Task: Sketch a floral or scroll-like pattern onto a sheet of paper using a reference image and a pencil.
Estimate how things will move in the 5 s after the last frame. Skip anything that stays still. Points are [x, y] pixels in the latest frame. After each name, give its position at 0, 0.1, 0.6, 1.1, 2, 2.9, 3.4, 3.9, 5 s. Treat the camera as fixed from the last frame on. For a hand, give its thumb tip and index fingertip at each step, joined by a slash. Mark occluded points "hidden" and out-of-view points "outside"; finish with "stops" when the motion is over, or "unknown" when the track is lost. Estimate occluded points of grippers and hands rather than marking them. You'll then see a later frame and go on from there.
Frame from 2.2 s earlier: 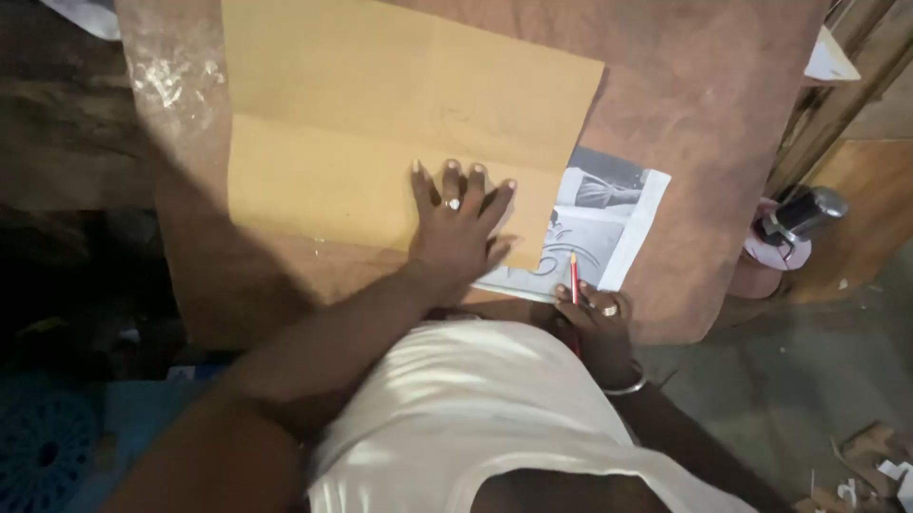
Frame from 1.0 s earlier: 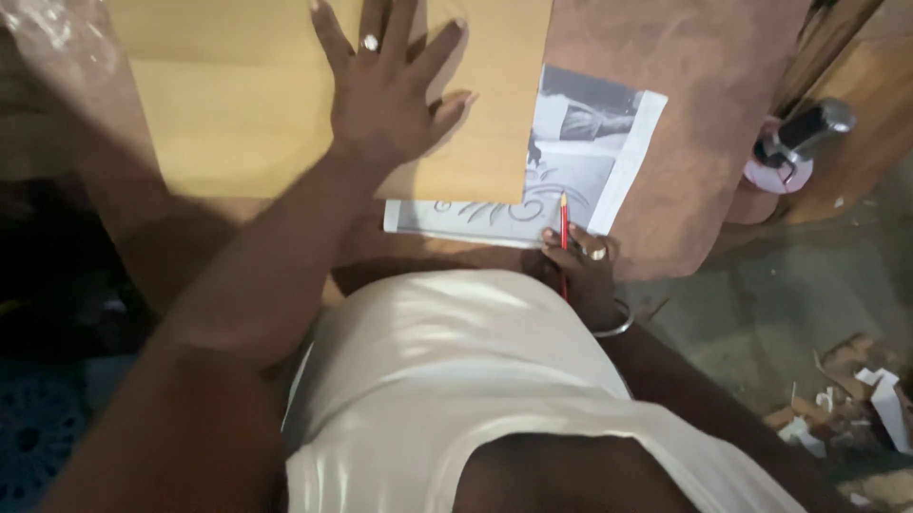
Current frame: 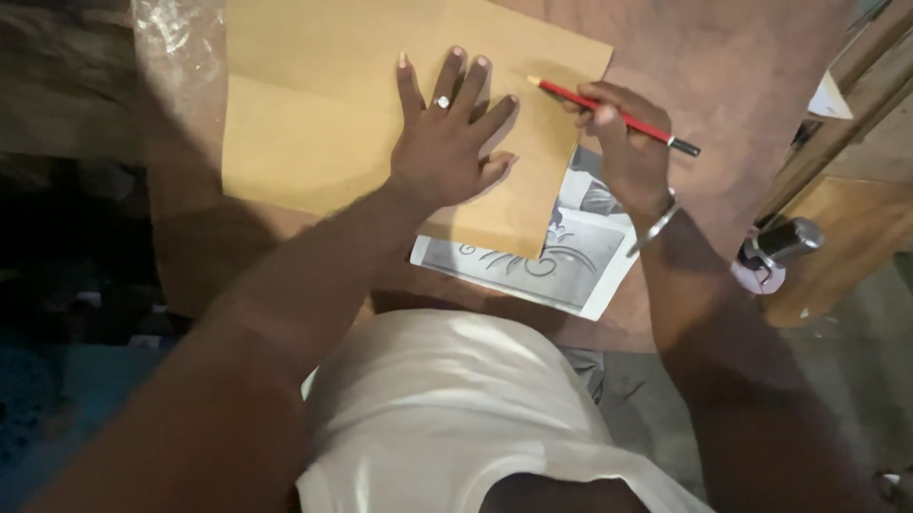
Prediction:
red pencil with black end: [613, 115] [626, 96] [628, 84] [619, 92] [672, 91] [619, 86] [617, 91] stops
right hand: [598, 111]/[586, 90] [592, 86]/[592, 78] [589, 78]/[590, 70] [582, 87]/[579, 82] [581, 71]/[576, 83] [580, 82]/[581, 78] [581, 85]/[579, 81] stops

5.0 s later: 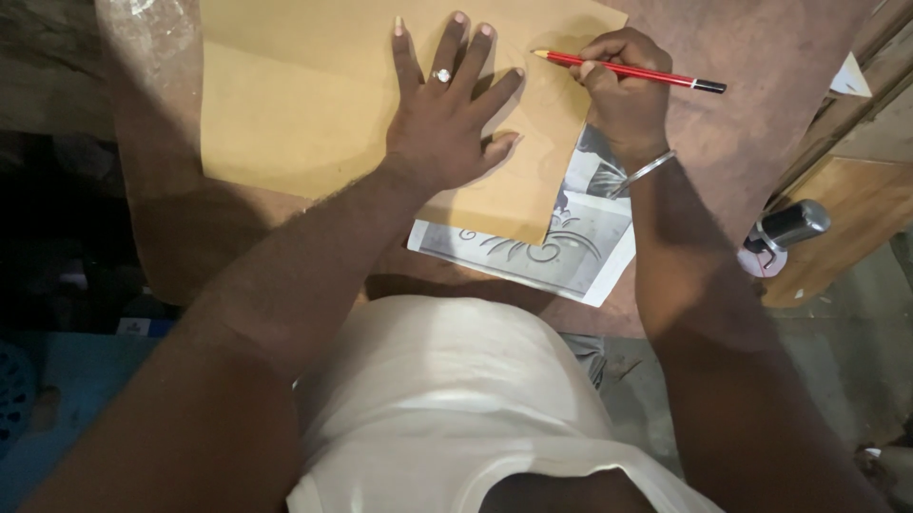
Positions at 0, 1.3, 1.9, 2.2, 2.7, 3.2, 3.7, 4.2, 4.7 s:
right hand: [589, 63]/[588, 60] [590, 54]/[594, 51] [603, 51]/[605, 45] [604, 49]/[605, 41] [593, 57]/[593, 48] [580, 59]/[585, 56] [578, 63]/[581, 59] [588, 67]/[585, 64] [596, 69]/[591, 65]

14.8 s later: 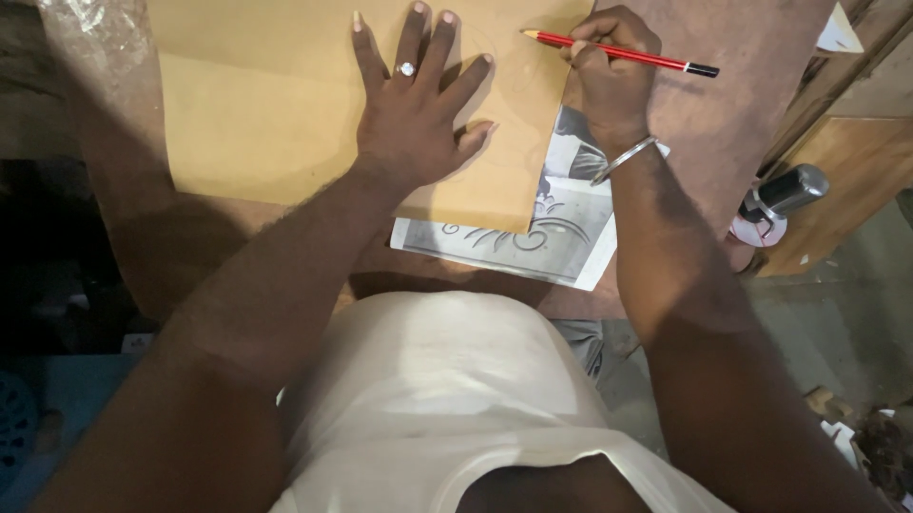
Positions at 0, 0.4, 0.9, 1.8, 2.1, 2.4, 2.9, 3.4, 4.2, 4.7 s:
large tan paper sheet: [359, 86] [359, 86] [359, 86] [359, 86] [359, 86] [359, 86] [359, 85] [352, 54] stops
left hand: [489, 128]/[483, 55] [487, 128]/[481, 56] [489, 129]/[481, 56] [490, 128]/[483, 55] [488, 128]/[482, 57] [488, 129]/[481, 57] [487, 131]/[482, 59] [465, 123]/[471, 51] stops
right hand: [580, 42]/[579, 39] [579, 46]/[577, 41] [581, 44]/[580, 38] [582, 44]/[580, 38] [583, 48]/[578, 43] [584, 48]/[580, 45] [595, 46]/[592, 39] [595, 34]/[593, 14] [575, 30]/[577, 16] [576, 31]/[573, 18]

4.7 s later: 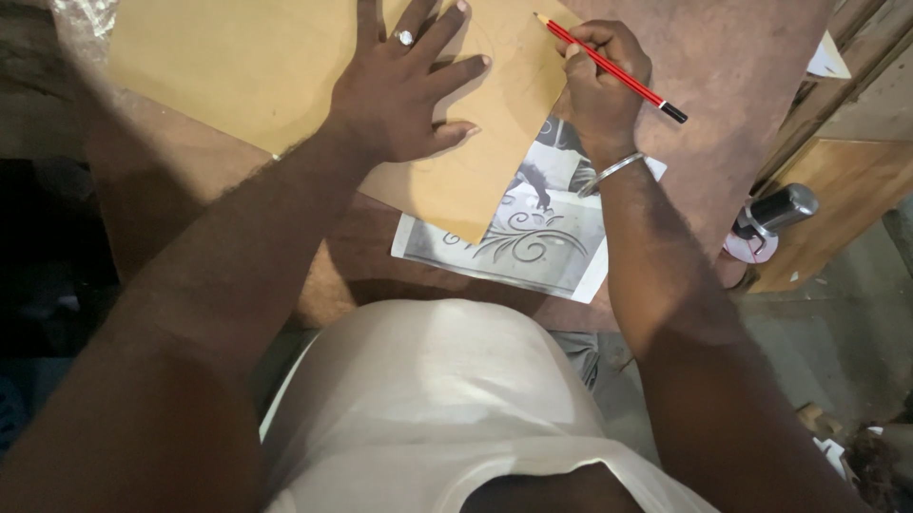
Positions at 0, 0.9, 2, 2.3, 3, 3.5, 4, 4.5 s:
red pencil with black end: [611, 67] [623, 77] [621, 78] [618, 78] [613, 76] [623, 78] stops
right hand: [578, 48]/[575, 35] [586, 61]/[580, 52] [582, 70]/[574, 65] [578, 69]/[570, 65] [575, 66]/[569, 57] [582, 69]/[574, 64] [588, 66]/[580, 59] [588, 59]/[583, 47]

